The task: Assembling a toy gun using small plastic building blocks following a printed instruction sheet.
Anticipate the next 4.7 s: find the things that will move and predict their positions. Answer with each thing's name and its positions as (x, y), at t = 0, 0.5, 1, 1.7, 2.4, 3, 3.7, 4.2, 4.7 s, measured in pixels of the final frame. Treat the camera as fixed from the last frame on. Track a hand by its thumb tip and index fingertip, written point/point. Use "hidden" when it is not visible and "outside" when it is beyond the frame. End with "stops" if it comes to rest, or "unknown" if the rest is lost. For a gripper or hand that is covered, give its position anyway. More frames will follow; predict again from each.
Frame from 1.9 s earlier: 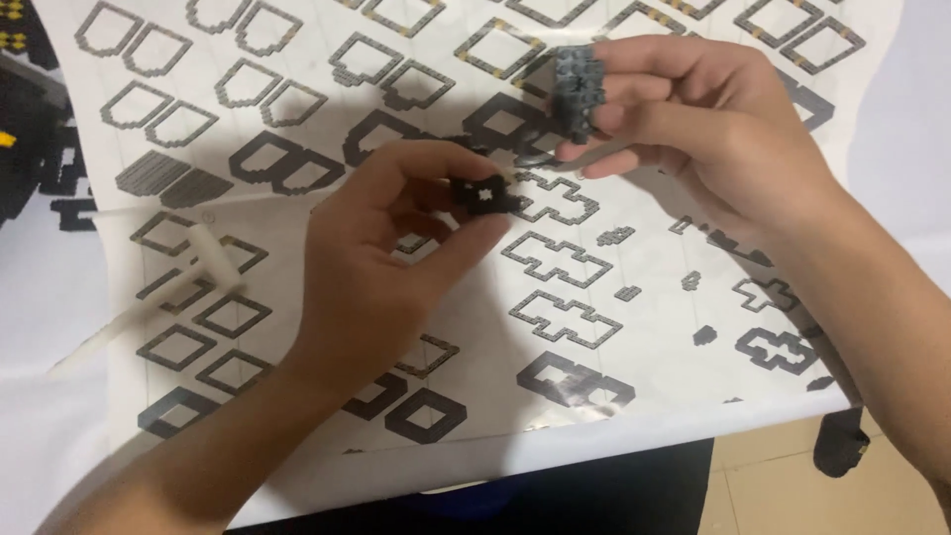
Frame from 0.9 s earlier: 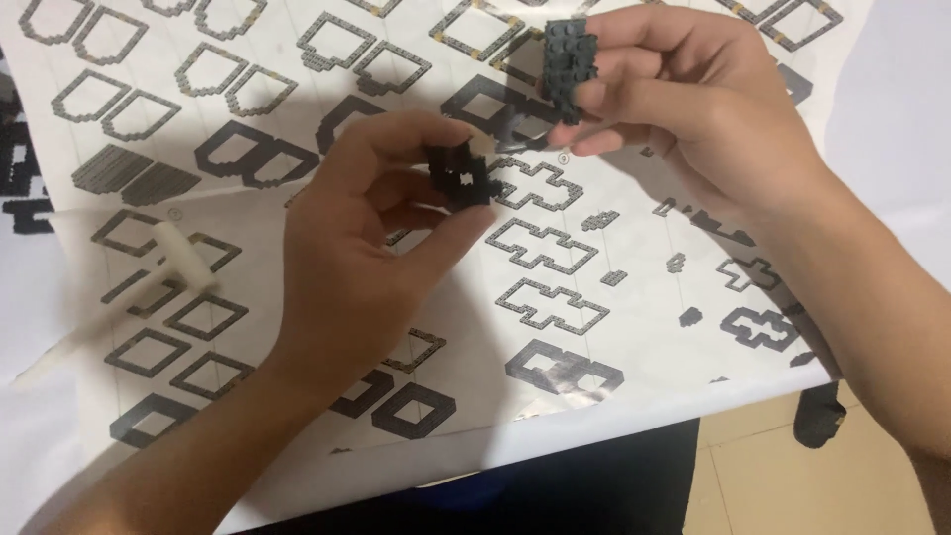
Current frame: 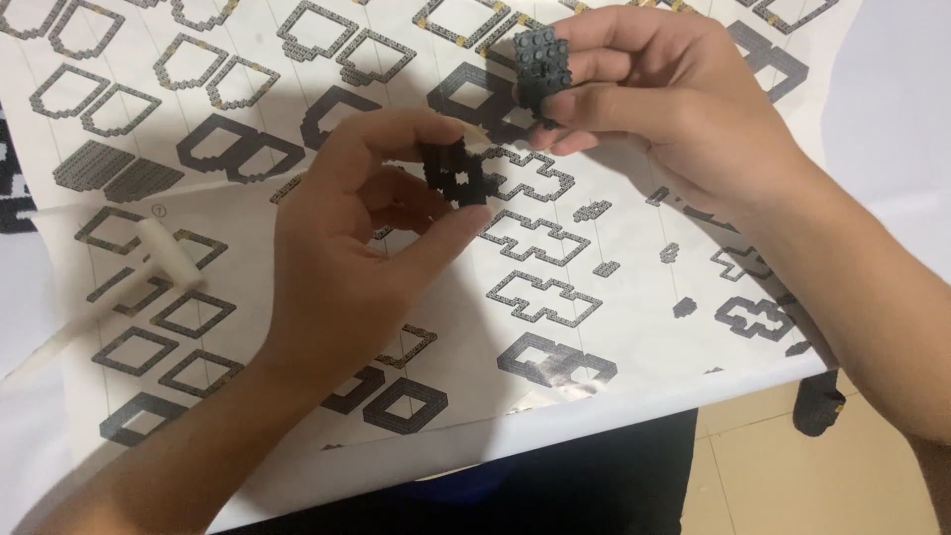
dark grey studded block assembly: (541, 70) (527, 101) (510, 124) (489, 142) (491, 146) (491, 144) (491, 149) (497, 147) (483, 177)
small black block piece with square hole: (455, 172) (447, 163) (439, 143) (462, 148) (466, 151) (465, 152) (468, 156) (475, 150) hidden
left hand: (487, 212)/(449, 139) (482, 211)/(440, 123) (488, 195)/(430, 86) (481, 186)/(460, 102) (484, 192)/(467, 102) (487, 189)/(464, 101) (495, 207)/(470, 96) (459, 183)/(475, 89) (465, 171)/(448, 105)
right hand: (559, 108)/(533, 50) (540, 132)/(508, 92) (533, 152)/(494, 105) (534, 151)/(499, 111) (534, 144)/(498, 115) (521, 178)/(490, 118) (517, 168)/(496, 136) (520, 151)/(508, 135) (493, 191)/(474, 160)

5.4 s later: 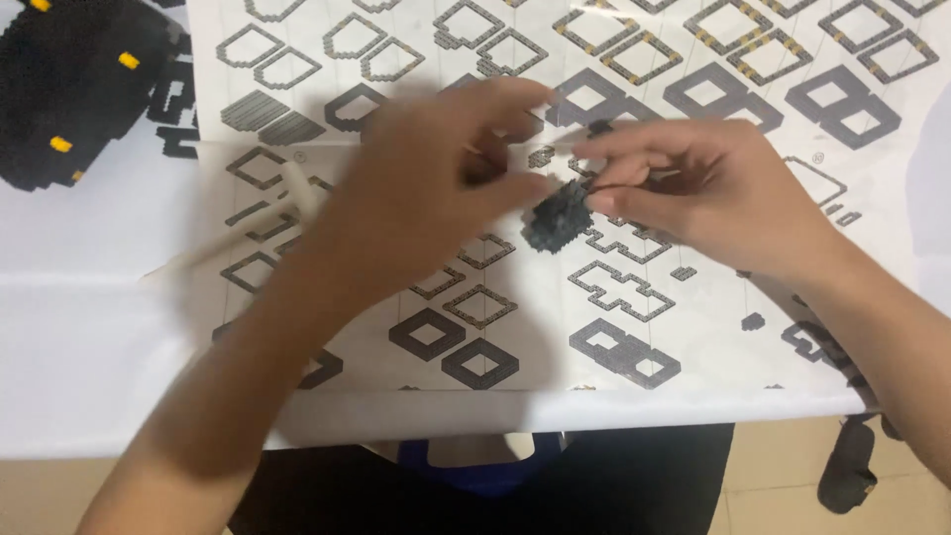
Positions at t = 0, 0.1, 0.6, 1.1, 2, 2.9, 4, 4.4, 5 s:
small white plastic mallet: (247, 227) (255, 228) (303, 231) (550, 231) (548, 204) (551, 209) (551, 197) (537, 171) (529, 212)
left hand: (540, 182)/(549, 99) (431, 174)/(424, 84) (271, 274)/(284, 243) (493, 275)/(526, 215) (470, 247)/(537, 193) (496, 254)/(546, 195) (496, 251)/(548, 180) (482, 225)/(519, 159) (462, 267)/(514, 201)
right hand: (596, 201)/(566, 151) (597, 199)/(568, 162) (586, 236)/(554, 187) (589, 236)/(563, 191) (585, 241)/(562, 172) (585, 238)/(560, 169) (587, 242)/(562, 158) (584, 241)/(577, 181) (589, 240)/(562, 168)

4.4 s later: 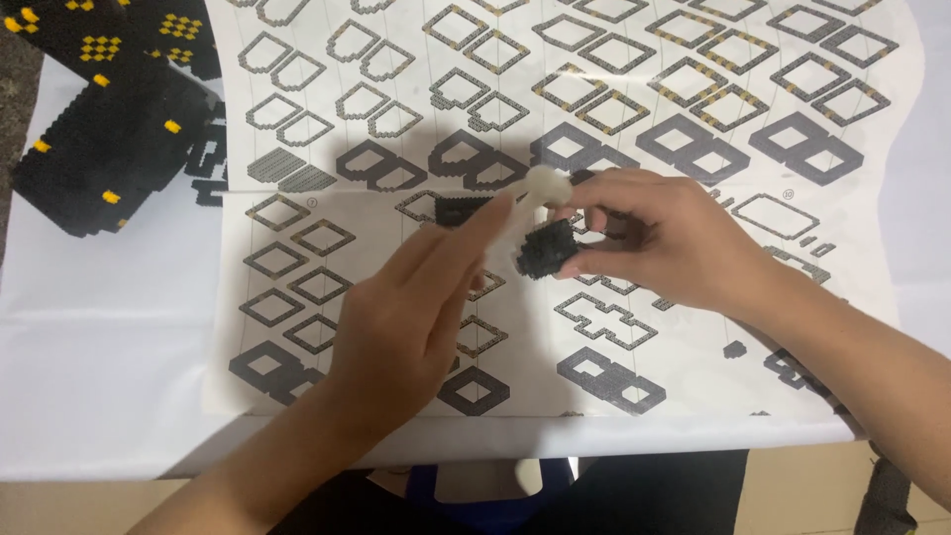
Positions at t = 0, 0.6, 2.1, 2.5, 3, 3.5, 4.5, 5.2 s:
dark grey studded block assembly: (547, 250) (549, 258) (476, 131) (398, 112) (388, 115) (422, 158) (599, 249) (582, 243)
small white plastic mallet: (520, 215) (515, 252) (424, 273) stops
long black slotted block piece: (462, 210) (462, 210) (462, 210) (462, 210) (464, 237) (697, 66) (729, 56) (685, 141)
left hand: (466, 264)/(494, 209) (454, 301)/(497, 242) (465, 157)/(421, 74) (402, 142)/(423, 116) (388, 141)/(411, 98) (442, 174)/(460, 146) (588, 295)/(620, 213) (596, 267)/(601, 192)
right hand: (566, 276)/(557, 223) (570, 276)/(542, 212) (577, 219)/(611, 128) (516, 256)/(504, 214) (474, 260)/(454, 222) (701, 79)/(719, 33) (764, 41)/(791, 38) (709, 145)/(703, 103)

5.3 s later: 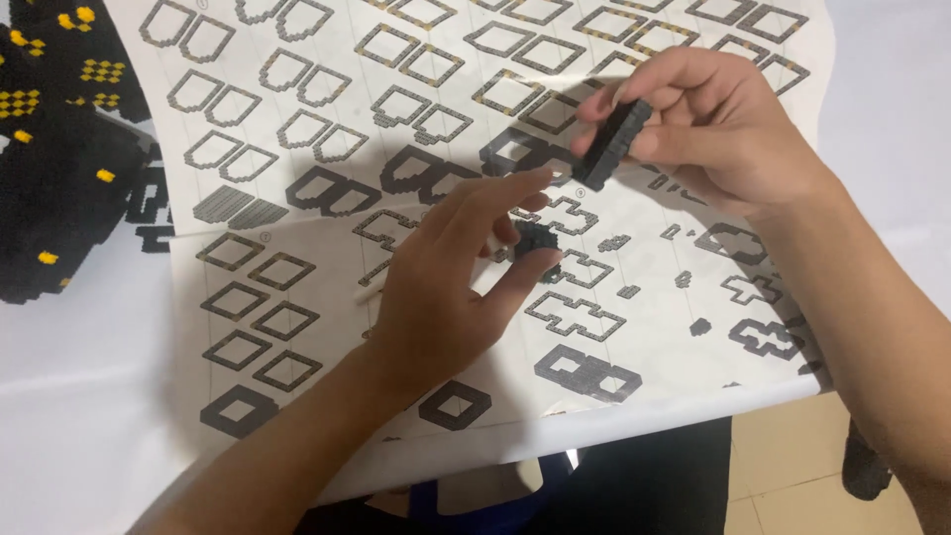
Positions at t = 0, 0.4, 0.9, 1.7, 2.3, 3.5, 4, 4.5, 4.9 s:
long black slotted block piece: (611, 144) (572, 183) (554, 202) (541, 193) (549, 191) (563, 212) (564, 193) (572, 194) (580, 194)
left hand: (555, 253)/(543, 187) (549, 248)/(535, 179) (570, 252)/(530, 156) (546, 216)/(543, 165) (540, 214)/(521, 159) (549, 226)/(538, 180) (538, 218)/(537, 164) (566, 213)/(538, 145) (574, 213)/(542, 151)
right hand: (637, 144)/(623, 102) (588, 181)/(569, 144) (566, 191)/(572, 168) (577, 188)/(552, 156) (562, 200)/(540, 164) (561, 239)/(574, 175) (566, 210)/(568, 167) (591, 192)/(579, 171) (612, 185)/(597, 156)

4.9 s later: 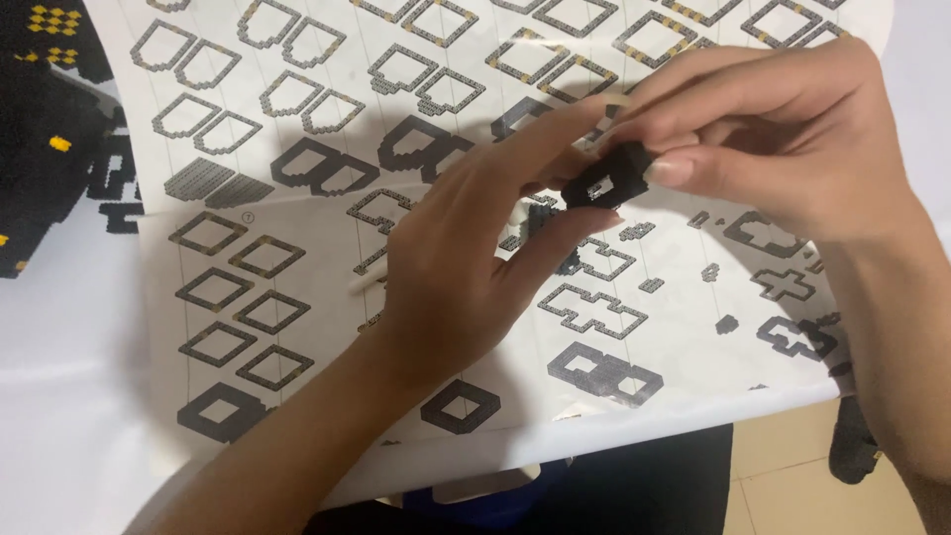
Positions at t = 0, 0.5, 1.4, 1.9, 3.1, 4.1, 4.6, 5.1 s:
long black slotted block piece: (606, 178) (597, 177) (599, 166) (603, 142) (514, 118) (514, 155) (514, 176) (516, 181)
left hand: (609, 201)/(584, 126) (605, 201)/(594, 138) (602, 216)/(567, 151) (632, 215)/(625, 187) (497, 155)/(503, 118) (540, 205)/(512, 99) (535, 215)/(527, 119) (541, 222)/(527, 105)
right hand: (653, 168)/(637, 134) (641, 160)/(624, 130) (624, 162)/(601, 117) (656, 171)/(598, 98) unknown

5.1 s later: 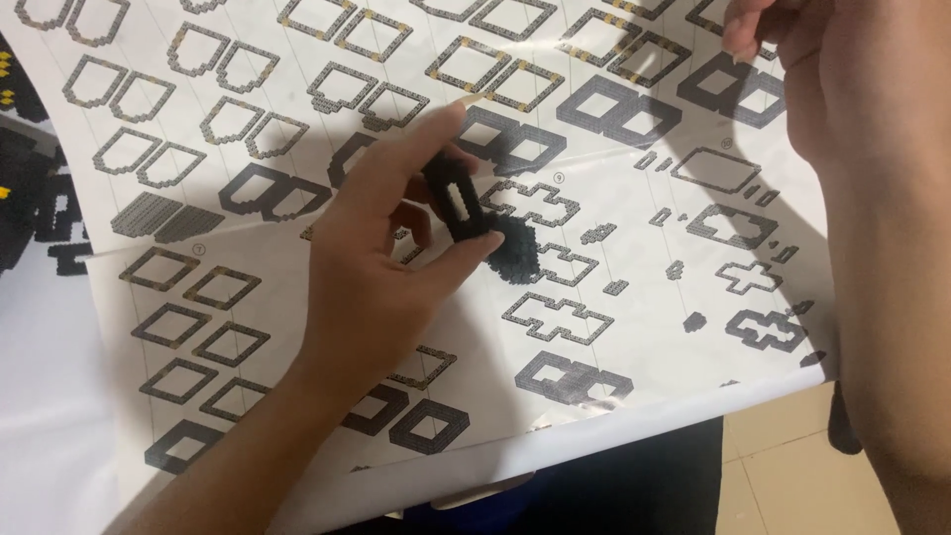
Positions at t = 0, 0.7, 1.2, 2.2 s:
long black slotted block piece: (456, 198) (467, 213) (471, 213) (446, 186)
left hand: (490, 236)/(456, 121) (501, 249)/(485, 181) (497, 248)/(442, 120) (491, 234)/(448, 137)
right hand: outside outside/(739, 7) outside/(745, 18) (560, 283)/(493, 184)

